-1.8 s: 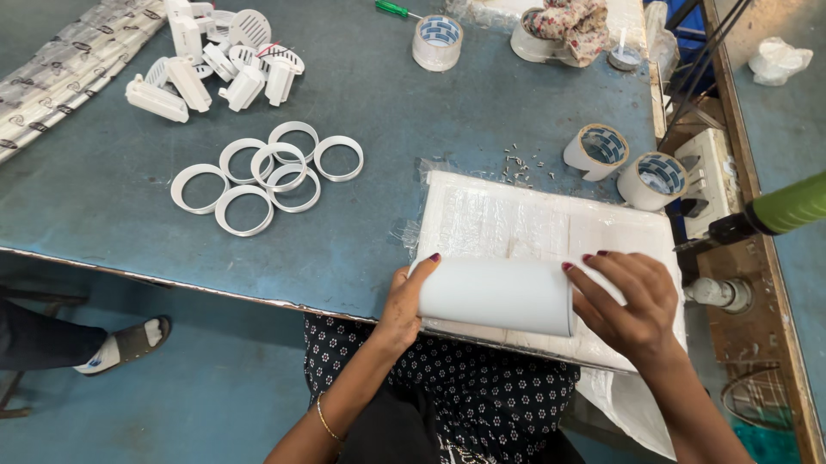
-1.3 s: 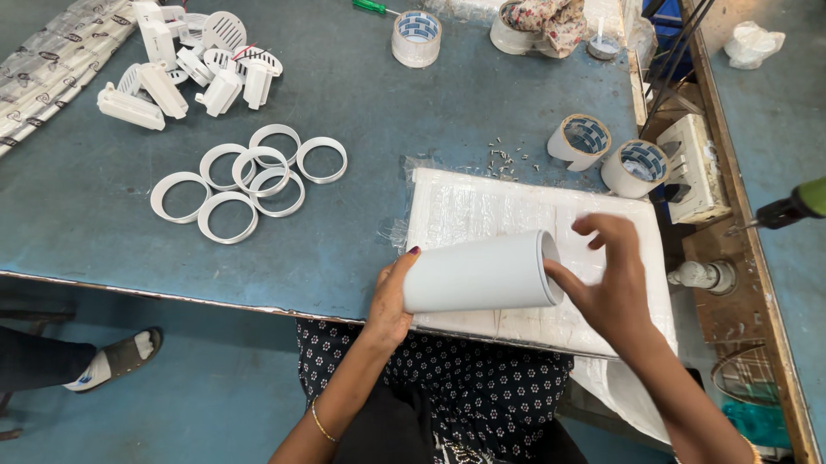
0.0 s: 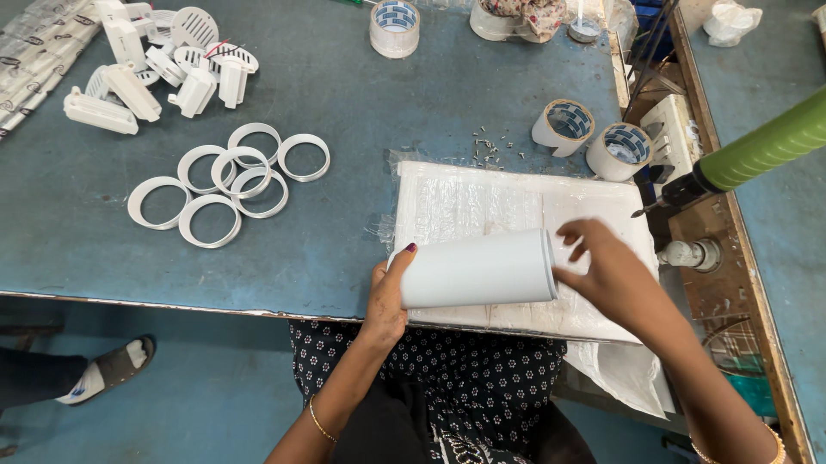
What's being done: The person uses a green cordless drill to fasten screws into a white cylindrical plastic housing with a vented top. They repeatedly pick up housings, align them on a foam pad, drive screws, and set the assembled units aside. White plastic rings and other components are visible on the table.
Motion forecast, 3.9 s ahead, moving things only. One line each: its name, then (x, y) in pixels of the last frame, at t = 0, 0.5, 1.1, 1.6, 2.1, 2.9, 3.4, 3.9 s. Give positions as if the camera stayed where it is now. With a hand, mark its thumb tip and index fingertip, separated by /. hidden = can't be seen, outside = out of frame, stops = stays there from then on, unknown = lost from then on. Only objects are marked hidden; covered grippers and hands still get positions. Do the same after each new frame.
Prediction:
white cylindrical housing: (474, 271) (471, 268) (464, 278) (452, 282) (413, 289) (332, 53) (423, 39) (428, 45)
white plastic ring: (550, 264) (547, 262) (538, 277) (524, 286) (487, 292) (292, 238) stops
left hand: (411, 249)/(426, 263) (406, 248)/(421, 261) (399, 253)/(413, 265) (386, 250)/(403, 261) (341, 260)/(361, 270) (345, 26)/(324, 41) (508, 18)/(462, 8) (502, 23)/outside
right hand: (553, 265)/(563, 237) (542, 259)/(551, 234) (531, 257)/(544, 243) (521, 267)/(534, 254) (472, 333)/(477, 251) (356, 273)/(356, 223) outside outside

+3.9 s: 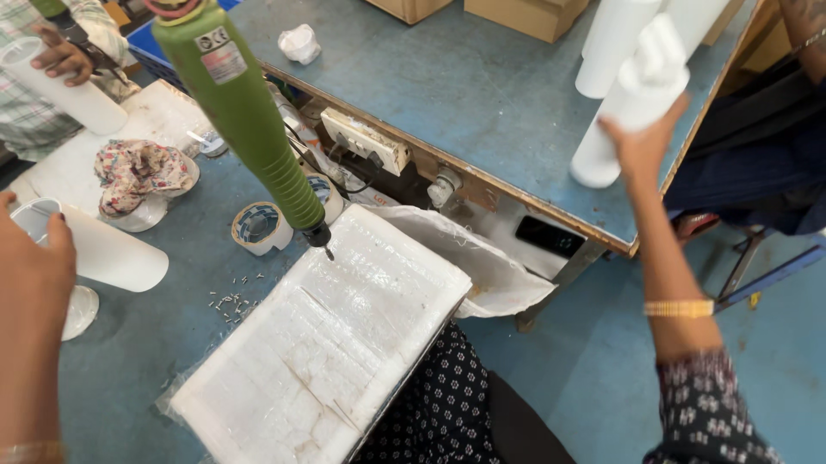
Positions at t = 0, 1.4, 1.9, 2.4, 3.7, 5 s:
white cylindrical housing: (625, 126) (249, 444) (292, 408) (290, 400) (290, 402) outside
white vented cap with adapter and wires: (656, 62) outside (241, 387) (252, 375) (249, 373) (200, 446)
green drill: (243, 113) (243, 113) (243, 113) (238, 194) (78, 371) outside
left hand: (73, 213)/(27, 194) (316, 448)/(233, 401) (323, 452)/(241, 402) (325, 449)/(242, 400) (324, 452)/(245, 403) (205, 449)/(171, 427)
right hand: (594, 118)/(670, 70) (188, 459)/(134, 414) (204, 363)/(204, 338) (213, 196)/(236, 167) (71, 352)/(80, 339) outside

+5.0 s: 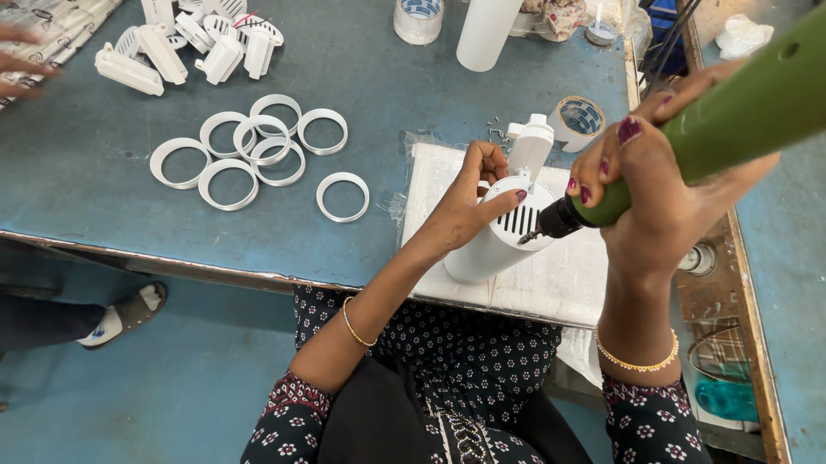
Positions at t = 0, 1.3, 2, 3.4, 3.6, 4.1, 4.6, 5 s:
white vented cap with adapter and wires: (524, 193) (523, 206) (514, 193) (539, 231) stops
green drill: (697, 137) (662, 66) (600, 47) (616, 123) (713, 125) (758, 139) (763, 159) (804, 223)
left hand: (519, 198)/(505, 163) (504, 217)/(498, 173) (505, 212)/(499, 171) (491, 197)/(497, 186) (498, 188)/(492, 183) (547, 210)/(542, 197) (554, 205)/(542, 197) (556, 204)/(544, 194)
right hand: (643, 121)/(669, 109) (608, 44)/(632, 42) (598, 36)/(605, 51) (589, 48)/(624, 35) (662, 57)/(704, 37) (701, 84)/(723, 87) (707, 105)/(741, 104) (711, 125)/(727, 128)

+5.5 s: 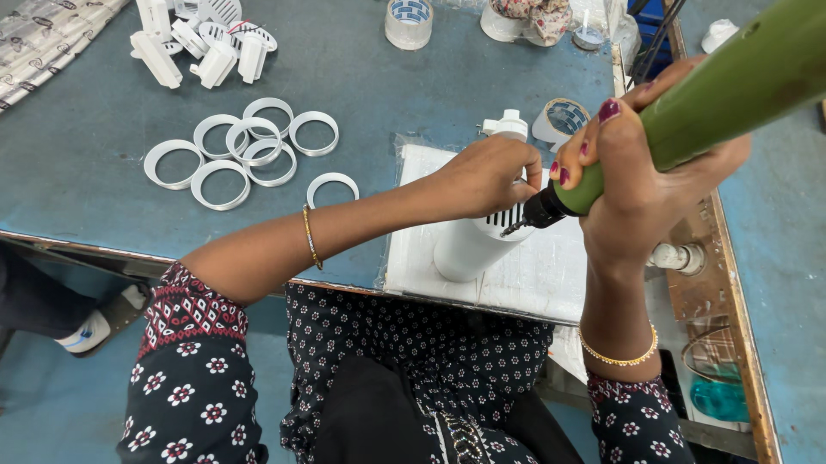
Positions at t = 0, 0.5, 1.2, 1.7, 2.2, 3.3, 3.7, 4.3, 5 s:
green drill: (690, 116) (679, 105) (699, 66) (694, 74) (716, 78) (730, 120) (735, 122) (755, 130) (788, 167)
left hand: (530, 195)/(528, 186) (534, 196)/(526, 183) (514, 176)/(527, 175) (514, 180)/(525, 177) (523, 198)/(520, 188) (529, 200)/(525, 174) (528, 197)/(531, 177) (486, 79)/(470, 97) (522, 41)/(570, 92)
right hand: (622, 108)/(640, 106) (623, 92)/(636, 94) (652, 49)/(676, 52) (648, 55)/(669, 59) (682, 55)/(716, 47) (700, 99)/(723, 101) (697, 109)/(717, 109) (696, 123)/(717, 124) (750, 140)/(777, 125)

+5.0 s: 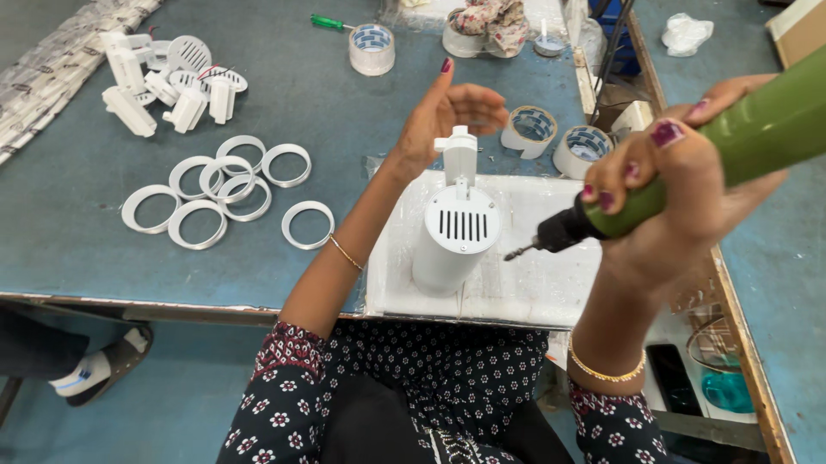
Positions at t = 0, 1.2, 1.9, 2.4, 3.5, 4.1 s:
green drill: (710, 157) (624, 117) (652, 61) (658, 61) (716, 67) (661, 65)
left hand: (448, 53)/(509, 98) (442, 69)/(462, 139) (442, 73)/(459, 143) (444, 74)/(460, 143) (452, 72)/(457, 136) (443, 74)/(447, 135)
right hand: (665, 131)/(692, 112) (545, 128)/(564, 121) (587, 66)/(605, 72) (589, 65)/(609, 72) (647, 65)/(672, 62) (591, 68)/(610, 76)

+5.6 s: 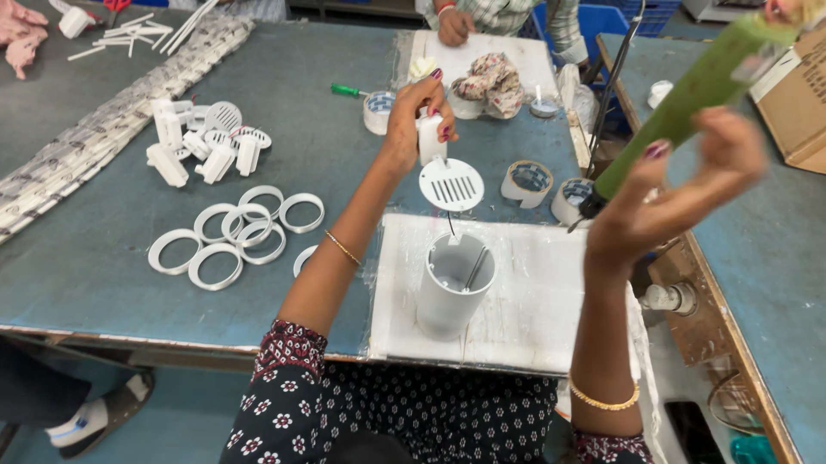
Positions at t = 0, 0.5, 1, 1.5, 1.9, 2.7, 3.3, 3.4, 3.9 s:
white cylindrical housing: (453, 286) (453, 286) (453, 286) (453, 286) (453, 286) (446, 266) (419, 295) (417, 289) (399, 278)
white vented cap with adapter and wires: (445, 170) (457, 178) (466, 174) (384, 121) (207, 84) hidden hidden hidden hidden
green drill: (684, 113) (650, 150) stops
left hand: (440, 54)/(435, 101) (490, 104)/(465, 151) (483, 165)/(469, 182) (379, 95)/(380, 102) (160, 51)/(167, 68) (448, 308)/(450, 275) (366, 290)/(356, 286) (364, 289)/(354, 287) (319, 258)/(333, 257)
right hand: (635, 139)/(670, 117) (480, 141)/(433, 143) (480, 152)/(446, 150) (471, 170)/(473, 173) (446, 171)/(450, 165) (497, 182)/(491, 179) (450, 318)/(444, 319) (447, 311)/(450, 299) (448, 280)/(468, 254)

